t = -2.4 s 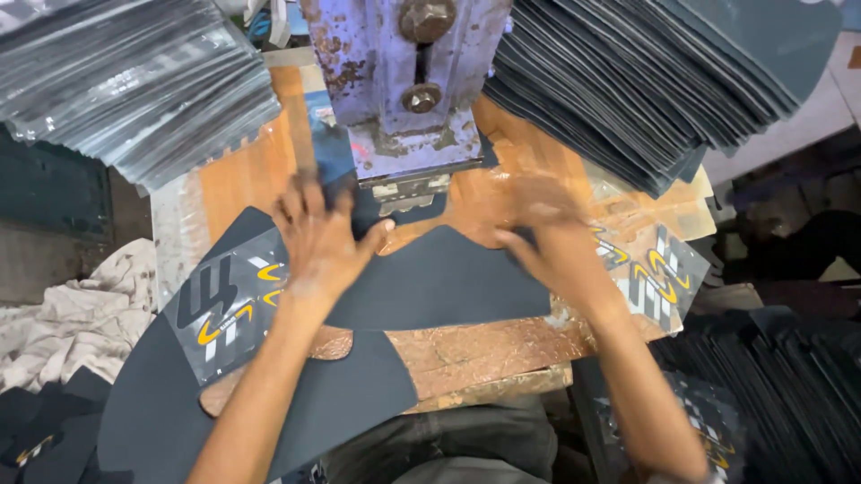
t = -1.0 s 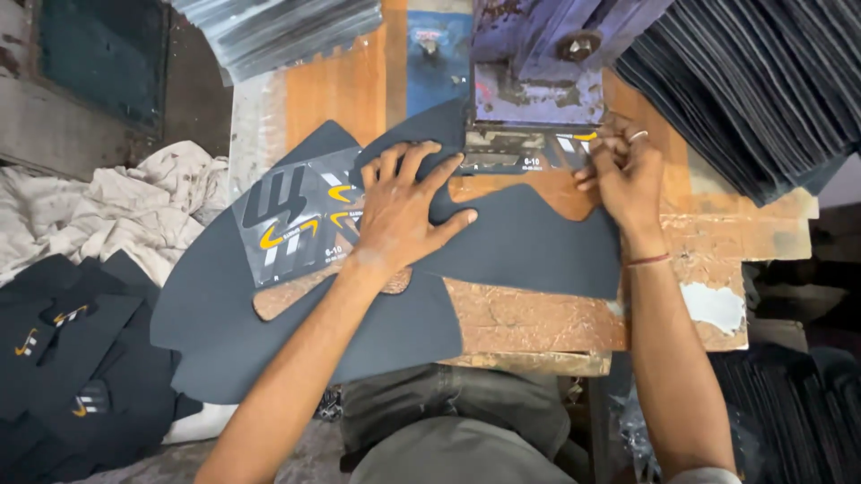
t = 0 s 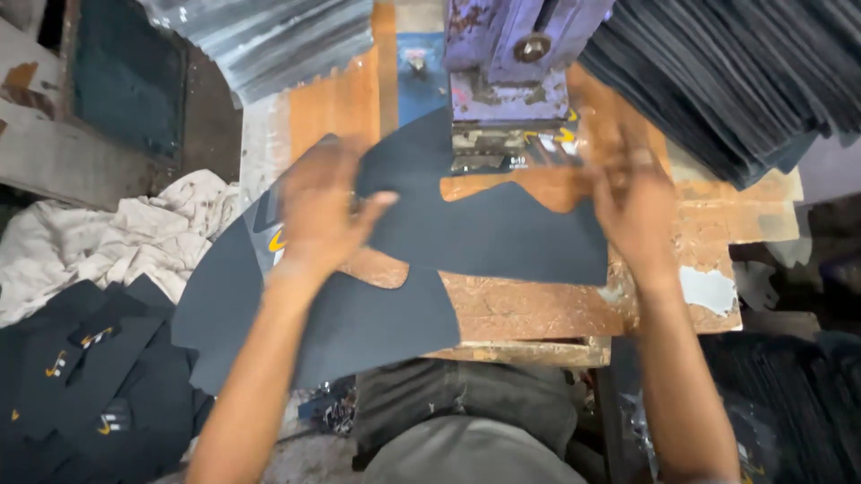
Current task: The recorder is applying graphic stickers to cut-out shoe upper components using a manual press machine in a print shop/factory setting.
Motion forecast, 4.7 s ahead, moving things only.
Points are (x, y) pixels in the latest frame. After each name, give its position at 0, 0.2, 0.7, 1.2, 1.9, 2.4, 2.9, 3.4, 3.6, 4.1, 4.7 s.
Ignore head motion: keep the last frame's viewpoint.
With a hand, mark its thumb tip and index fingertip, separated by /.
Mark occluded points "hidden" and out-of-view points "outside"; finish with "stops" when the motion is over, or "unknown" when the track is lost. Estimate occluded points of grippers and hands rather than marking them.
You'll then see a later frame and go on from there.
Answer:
dark shoe upper cut-out: (316, 329) (275, 353) (358, 333) (348, 338) (217, 358) hidden hidden hidden hidden hidden hidden
dark shoe upper cut-out: (451, 231) (451, 231) (451, 231) (451, 231) (451, 231) (451, 231) (451, 235) (303, 270) (331, 299) (269, 333) (269, 333)
dark shoe upper cut-out: hidden hidden hidden hidden hidden outside outside outside outside (455, 279) (475, 223)
clear graphic sticker sheet: (276, 231) (289, 236) (403, 232) (417, 236) (619, 261) (642, 291) hidden hidden hidden hidden hidden
clear graphic sticker sheet: (518, 148) (518, 148) (518, 148) (518, 148) (518, 148) (518, 148) (518, 148) (309, 217) (324, 207) (306, 223) (306, 223)
left hand: (390, 205)/(357, 143) (263, 244)/(224, 239) (389, 227)/(372, 169) (392, 238)/(394, 196) (229, 272)/(204, 242) (407, 152)/(377, 96) (440, 141)/(427, 117) (263, 237)/(214, 208) (377, 226)/(341, 163) (417, 218)/(414, 171) (456, 176)/(405, 117)
right hand: (598, 166)/(615, 133) (602, 257)/(610, 235) (475, 235)/(499, 177) (459, 225)/(485, 170) (655, 279)/(670, 293) (693, 313)/(702, 297) (794, 299)/(838, 279) outside outside (531, 357)/(515, 333) (523, 177)/(548, 128)

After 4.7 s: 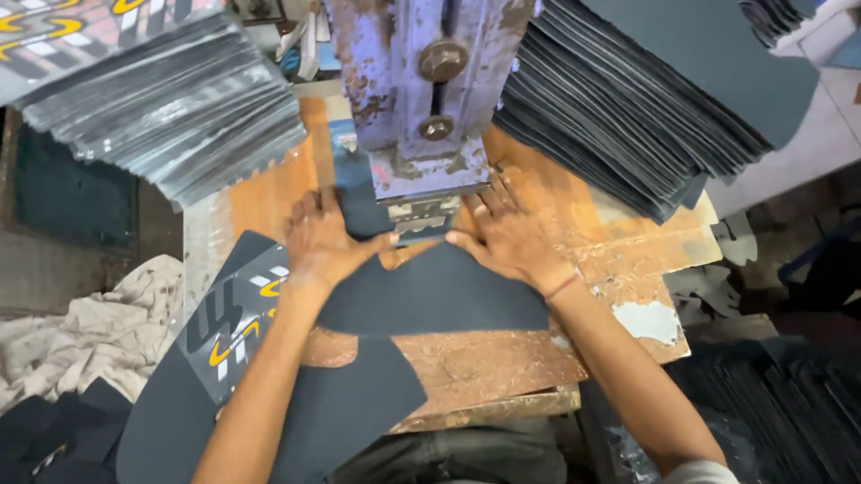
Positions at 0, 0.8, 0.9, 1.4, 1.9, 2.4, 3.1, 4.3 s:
dark shoe upper cut-out: (222, 423) (222, 423) (222, 423) (222, 423) (222, 423) (222, 423) (222, 423) (303, 423)
dark shoe upper cut-out: (410, 289) (394, 297) stops
clear graphic sticker sheet: (235, 316) (235, 316) (235, 316) (235, 316) (235, 316) (235, 316) (235, 316) (331, 326)
clear graphic sticker sheet: (87, 27) (75, 4) (155, 56) (524, 297) (378, 199) (372, 184) (373, 195) (351, 199)
left hand: (390, 240)/(333, 191) (101, 82)/(96, 54) (175, 154)/(188, 127) (398, 282)/(371, 233) (400, 284)/(386, 249) (395, 276)/(367, 226) (387, 283)/(360, 234) (310, 267)/(320, 267)
right hand: (453, 235)/(470, 185) (480, 245)/(486, 210) (504, 272)/(503, 238) (591, 319)/(587, 298) (468, 211)/(461, 197) (455, 216)/(457, 197) (459, 227)/(460, 207) (409, 341)/(403, 342)

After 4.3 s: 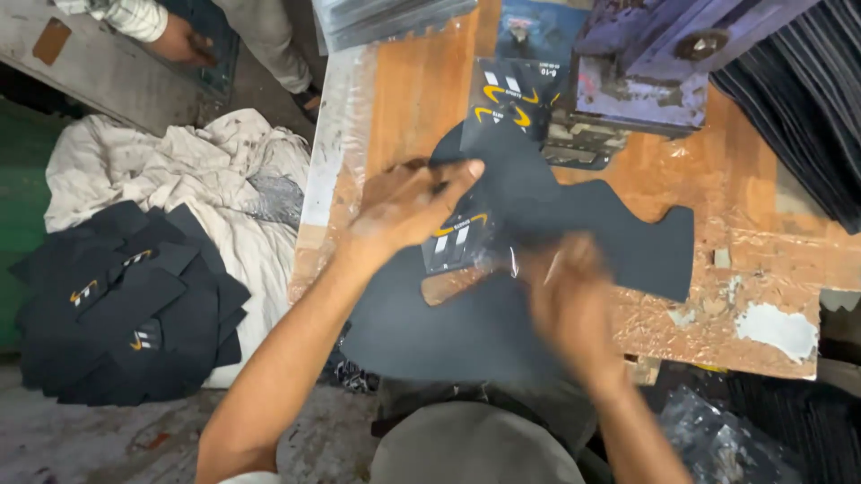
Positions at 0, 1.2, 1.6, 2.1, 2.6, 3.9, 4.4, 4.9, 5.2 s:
dark shoe upper cut-out: (424, 316) (214, 233) stops
dark shoe upper cut-out: (565, 215) (565, 215) (565, 215) (522, 217) (406, 287) (331, 287) stops
dark shoe upper cut-out: outside outside outside outside outside (545, 291) (537, 218) (547, 222) (547, 222)
clear graphic sticker sheet: (518, 108) (518, 108) (515, 120) (513, 132) (360, 210) (333, 204) stops
clear graphic sticker sheet: hidden outside (518, 114) (773, 290) (773, 290) (773, 290) (773, 290) (800, 340) (548, 205)
left hand: (471, 168)/(465, 173) outside (505, 197)/(518, 170) (541, 77)/(540, 40) (383, 193)/(363, 149) (534, 191)/(518, 165) (547, 158)/(523, 85) (538, 203)/(542, 157) (535, 209)/(538, 154)

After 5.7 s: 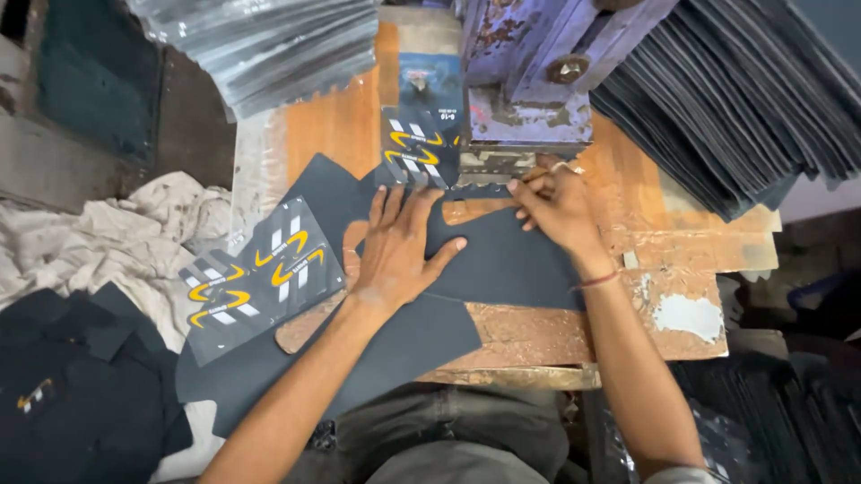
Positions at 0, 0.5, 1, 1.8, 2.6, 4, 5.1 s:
dark shoe upper cut-out: (269, 370) (269, 370) (269, 370) (269, 370) (344, 401) (75, 400) (75, 400)
dark shoe upper cut-out: (478, 262) (478, 262) (478, 262) (478, 262) (478, 262) (486, 273) (338, 355)
dark shoe upper cut-out: (821, 27) hidden hidden hidden hidden hidden outside
clear graphic sticker sheet: (258, 280) (258, 280) (258, 280) (258, 280) (278, 338) hidden (720, 296)
clear graphic sticker sheet: (437, 148) (431, 145) (432, 146) (435, 144) (436, 158) (436, 158) (285, 262)
left hand: (463, 243)/(436, 194) (458, 241)/(432, 184) (459, 241)/(436, 188) (461, 242)/(439, 190) (296, 282)/(273, 272) (416, 243)/(368, 193) (300, 297)/(238, 230)
right hand: (514, 188)/(522, 186) (516, 187)/(521, 179) (517, 189)/(522, 174) (517, 192)/(522, 176) (340, 269)/(320, 239) (628, 306)/(639, 299) outside

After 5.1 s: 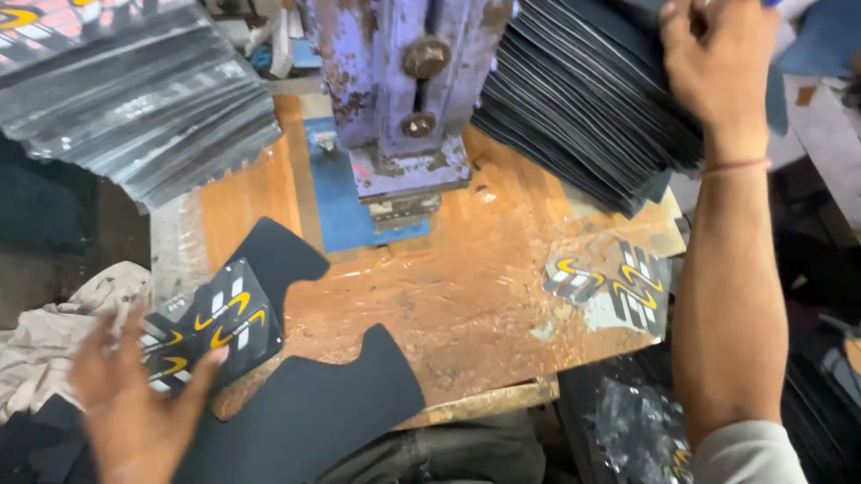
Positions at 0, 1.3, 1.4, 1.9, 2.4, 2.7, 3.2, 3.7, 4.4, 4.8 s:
dark shoe upper cut-out: (276, 417) (190, 454) (190, 454) (190, 454) (190, 454) (190, 454) (190, 454) (190, 454) (252, 475) outside
dark shoe upper cut-out: (659, 27) (396, 291) (396, 294) (376, 306) stops
clear graphic sticker sheet: (608, 282) (608, 282) (608, 282) (690, 324) (409, 231) (424, 214) (417, 212) (424, 215) (404, 232) (404, 232)
clear graphic sticker sheet: (202, 333) (182, 348) (182, 348) (182, 348) (182, 348) (182, 348) (182, 348) (182, 348) (211, 376) (246, 387)
left hand: (220, 365)/(140, 312) (381, 243)/(337, 183) (383, 248)/(341, 187) (385, 299)/(371, 249) (382, 294)/(364, 248) (381, 287)/(350, 233) (384, 281)/(354, 229) (386, 285)/(357, 233) (194, 367)/(141, 371) (247, 420)/(228, 432)
right hand: (698, 19)/(698, 39) (447, 240)/(462, 196) (453, 241)/(470, 207) (678, 328)/(697, 306) (460, 215)/(464, 198) (469, 192)/(477, 173) (471, 190)/(479, 166) (472, 192)/(482, 168) (487, 306)/(490, 300) (268, 333)/(245, 295)

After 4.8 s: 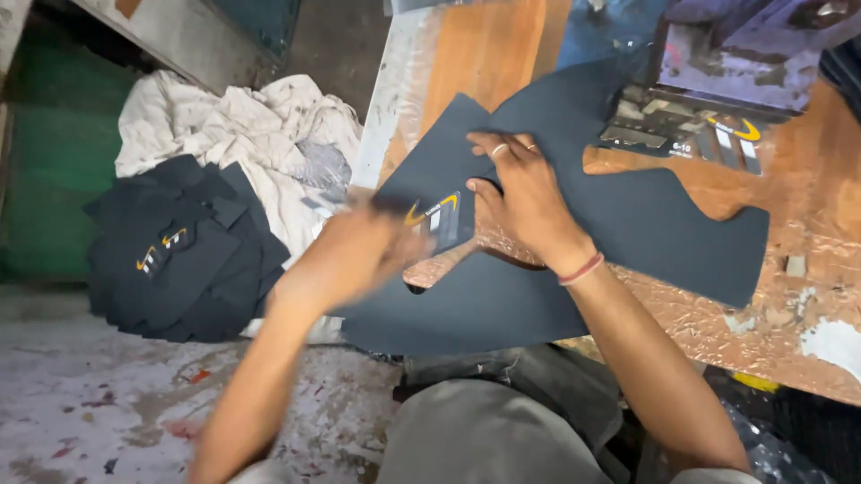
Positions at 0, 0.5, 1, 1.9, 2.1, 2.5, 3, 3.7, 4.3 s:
dark shoe upper cut-out: (430, 302) (403, 235) (224, 263) (372, 188) stops
dark shoe upper cut-out: (592, 202) (592, 202) (592, 202) (523, 240) (408, 255) (356, 250) stops
dark shoe upper cut-out: hidden hidden hidden outside outside (767, 212) (682, 257) (710, 197) (663, 181)
clear graphic sticker sheet: (686, 132) (686, 132) (686, 132) (588, 148) (442, 168) (425, 160) stops
clear graphic sticker sheet: (428, 226) (535, 312) (821, 280) outside outside outside outside outside (678, 229)
left hand: (418, 254)/(398, 255) (497, 292)/(484, 219) (218, 223)/(152, 197) (537, 134)/(521, 99) (389, 178)/(352, 149) (527, 146)/(535, 114) (598, 243)/(570, 145) (600, 164)/(589, 101) (570, 218)/(594, 160)
right hand: (472, 186)/(471, 139) (619, 326)/(613, 300) (759, 278)/(807, 246) outside outside (688, 364)/(669, 333) (684, 256)/(729, 201) (755, 230)/(815, 194) (732, 256)/(729, 240)

